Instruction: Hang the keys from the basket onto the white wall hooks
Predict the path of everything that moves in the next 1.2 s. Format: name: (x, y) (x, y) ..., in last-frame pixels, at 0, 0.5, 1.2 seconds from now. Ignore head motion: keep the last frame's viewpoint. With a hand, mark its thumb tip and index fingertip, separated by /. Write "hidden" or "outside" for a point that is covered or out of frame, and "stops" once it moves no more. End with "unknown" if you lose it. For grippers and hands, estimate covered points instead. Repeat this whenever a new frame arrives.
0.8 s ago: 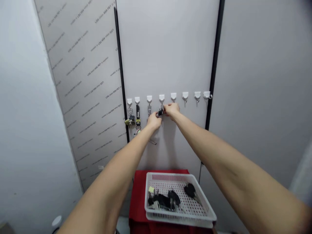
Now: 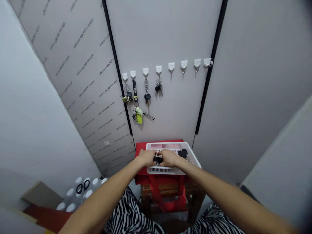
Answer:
keys with a large black fob: (158, 159) (171, 148) (168, 134)
left hand: (156, 166)/(157, 156) (152, 150)/(155, 150) (162, 135)/(161, 135)
right hand: (161, 166)/(159, 159) (168, 147)/(168, 148) (174, 126)/(175, 127)

